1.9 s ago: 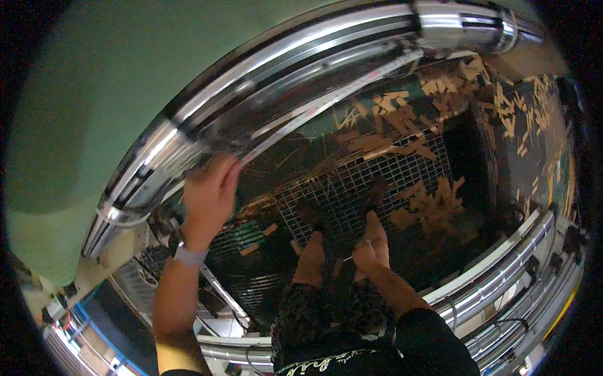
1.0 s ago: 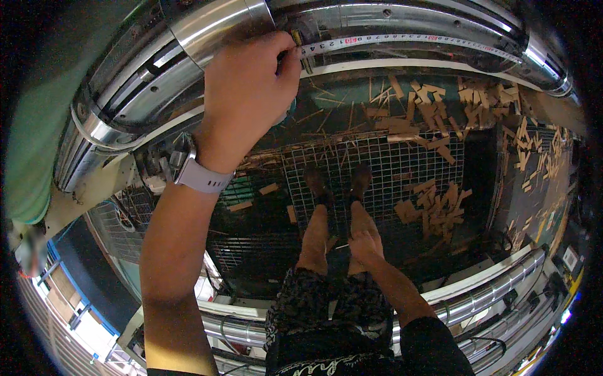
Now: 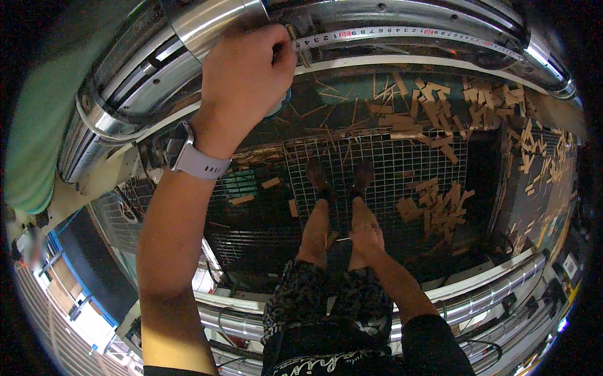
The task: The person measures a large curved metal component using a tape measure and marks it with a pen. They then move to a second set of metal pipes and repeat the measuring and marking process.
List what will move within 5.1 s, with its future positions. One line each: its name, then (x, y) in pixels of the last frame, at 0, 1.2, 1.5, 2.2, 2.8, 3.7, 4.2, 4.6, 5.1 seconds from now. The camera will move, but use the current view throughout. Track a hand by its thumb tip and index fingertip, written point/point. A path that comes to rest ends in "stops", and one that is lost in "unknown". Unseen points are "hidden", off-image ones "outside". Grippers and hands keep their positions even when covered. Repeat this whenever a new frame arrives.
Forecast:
green tape measure: (280, 103) (296, 93) (283, 103) (298, 88) (291, 94) (288, 98) (272, 99) (256, 99) (239, 103)
metal hex key: (344, 239) (342, 238) (341, 239) (361, 222) (361, 227) (362, 230) (384, 181) (469, 111) (472, 72)
left hand: (289, 47)/(280, 48) (299, 38)/(292, 40) (290, 47)/(285, 48) (299, 43)/(286, 40) (299, 39)/(288, 35) (298, 41)/(285, 39) (282, 47)/(276, 43) (253, 57)/(246, 57) (233, 62)/(227, 65)
right hand: (357, 236)/(358, 219) (362, 226)/(365, 208) (355, 231)/(357, 215) (372, 234)/(372, 225) (370, 233)/(368, 222) (370, 237)/(372, 232) (387, 193)/(390, 192) (468, 125)/(467, 124) (475, 84)/(468, 84)

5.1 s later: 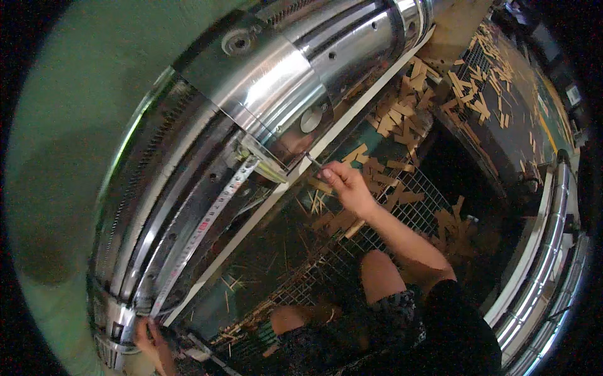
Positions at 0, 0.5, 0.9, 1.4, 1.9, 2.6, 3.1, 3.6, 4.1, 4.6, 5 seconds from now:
green tape measure: (168, 338) (163, 331) (165, 335) (164, 336) (163, 342) (165, 330) (167, 322) (171, 316) (167, 311) (168, 313) (172, 320)
metal hex key: (314, 162) (306, 147) (294, 172) (303, 161) (306, 135) (316, 131) (331, 108) (337, 112) (341, 108) (341, 107) (341, 112)
left hand: (149, 320)/(150, 320) (138, 316)/(138, 317) (141, 316)/(143, 318) (144, 314)/(146, 318) (142, 321)/(145, 325) (149, 313)/(149, 315) (148, 304)/(145, 302) stops
right hand: (325, 172)/(323, 176) (310, 159)/(302, 166) (297, 155)/(291, 164) (306, 152)/(306, 175) (318, 134)/(331, 144) (324, 131)/(335, 143) (340, 113)/(349, 123) (344, 114)/(356, 126) (347, 110)/(357, 121) (348, 108)/(357, 121) (347, 115)/(352, 127)

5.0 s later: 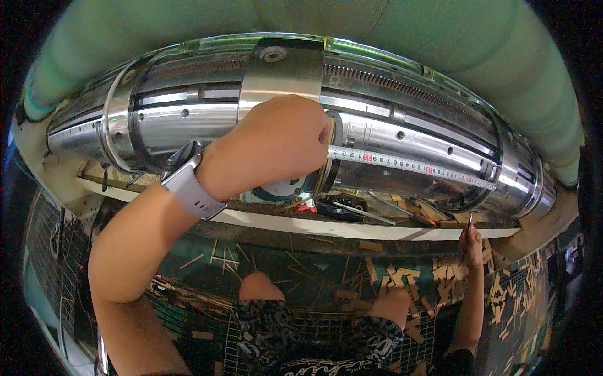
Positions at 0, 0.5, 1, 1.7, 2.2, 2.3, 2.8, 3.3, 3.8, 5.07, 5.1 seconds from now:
green tape measure: (282, 187) (286, 190) (284, 191) (263, 179) (257, 184) (260, 192) (255, 203) (265, 211) (292, 212) (293, 205) (293, 205)
metal hex key: (470, 221) (469, 223) (467, 224) (457, 221) (459, 221) (459, 227) (438, 237) (395, 296) outside outside outside
left hand: (321, 143)/(310, 141) (322, 144)/(309, 144) (321, 142)/(308, 142) (304, 143)/(294, 146) (274, 146)/(276, 144) (275, 156)/(276, 153) (275, 175)/(268, 170) (282, 182)/(278, 181) (306, 176)/(300, 174) (323, 158)/(314, 153) (323, 157)/(315, 153)
right hand: (472, 225)/(467, 235) (472, 228)/(465, 236) (469, 229)/(462, 237) (466, 227)/(451, 228) (456, 227)/(448, 231) (457, 233)/(448, 237) (445, 241)/(431, 242) (392, 299)/(392, 314) outside outside outside

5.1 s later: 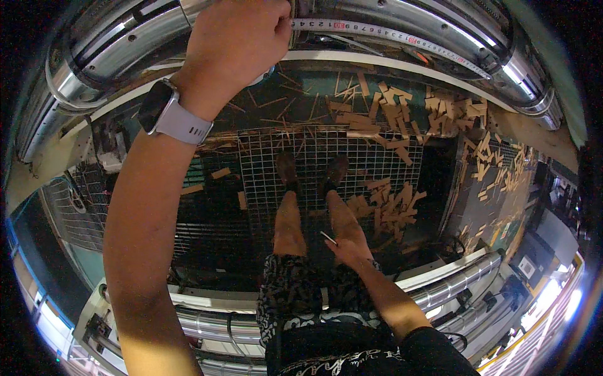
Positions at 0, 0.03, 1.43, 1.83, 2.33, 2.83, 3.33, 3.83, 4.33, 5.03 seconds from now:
green tape measure: (265, 73) (265, 73) (96, 149) (92, 140) (68, 166) (79, 139) (77, 139) (70, 142) (114, 192) (151, 191)
metal hex key: (329, 238) (329, 238) (254, 235) (270, 232) (270, 227) (251, 226) (248, 225) (229, 224) (260, 202) (308, 176)
left hand: (288, 23)/(279, 17) (288, 22)/(280, 16) (98, 122)/(97, 118) (95, 110)/(93, 105) (72, 142)/(71, 137) (79, 110)/(81, 104) (76, 110)/(77, 103) (72, 115)/(73, 107) (122, 169)/(123, 164) (157, 170)/(156, 169)
right hand: (327, 241)/(338, 249) (327, 241)/(338, 248) (259, 238)/(269, 236) (267, 239)/(275, 242) (266, 235)/(271, 238) (249, 233)/(255, 227) (244, 234)/(253, 226) (228, 229)/(236, 233) (265, 211)/(270, 211) (308, 181)/(310, 189)

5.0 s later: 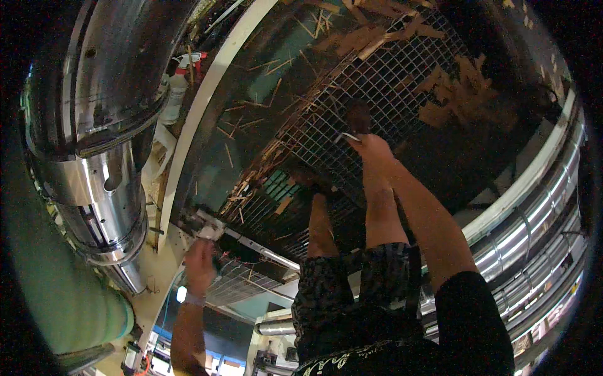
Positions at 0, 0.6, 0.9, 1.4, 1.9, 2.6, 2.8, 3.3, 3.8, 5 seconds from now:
green tape measure: (213, 263) (242, 209) (270, 168) (250, 44) hidden hidden hidden hidden hidden hidden
metal hex key: (347, 136) (406, 161) hidden hidden hidden (369, 196) (366, 190) (412, 134) (469, 46) hidden
left hand: (207, 247)/(206, 246) (246, 181)/(239, 192) (271, 149)/(261, 145) (247, 32)/(235, 25) (242, 8)/(237, 6) (227, 28)/(226, 21) (242, 13)/(241, 8) (277, 53)/(273, 55) (497, 31)/(480, 26) unknown
right hand: (350, 141)/(360, 145) (409, 168)/(413, 170) (375, 184)/(376, 184) (377, 221)/(377, 217) (378, 217)/(379, 213) (379, 198)/(378, 191) (379, 201)/(378, 191) (375, 174)/(375, 158) (482, 56)/(466, 45) unknown

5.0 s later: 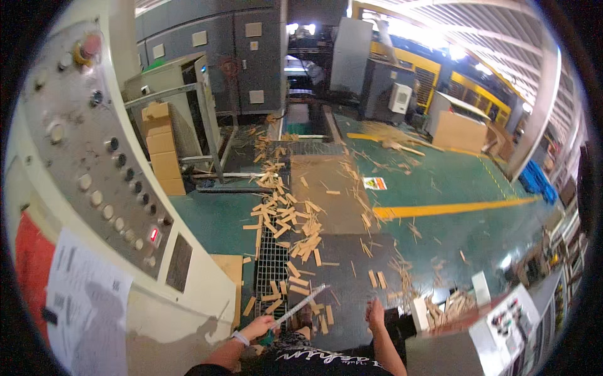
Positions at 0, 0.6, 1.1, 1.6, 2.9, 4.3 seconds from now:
green tape measure: (266, 336) (284, 215) (214, 212) (150, 198) (96, 309) hidden
left hand: (275, 322)/(275, 327) (286, 201)/(285, 205) (205, 206)/(208, 207) (141, 199)/(142, 198) (94, 319)/(94, 318) unknown
right hand: (371, 302)/(369, 304) (347, 220)/(350, 221) (254, 142)/(256, 143) (220, 171)/(224, 170) (86, 289)/(87, 286) unknown

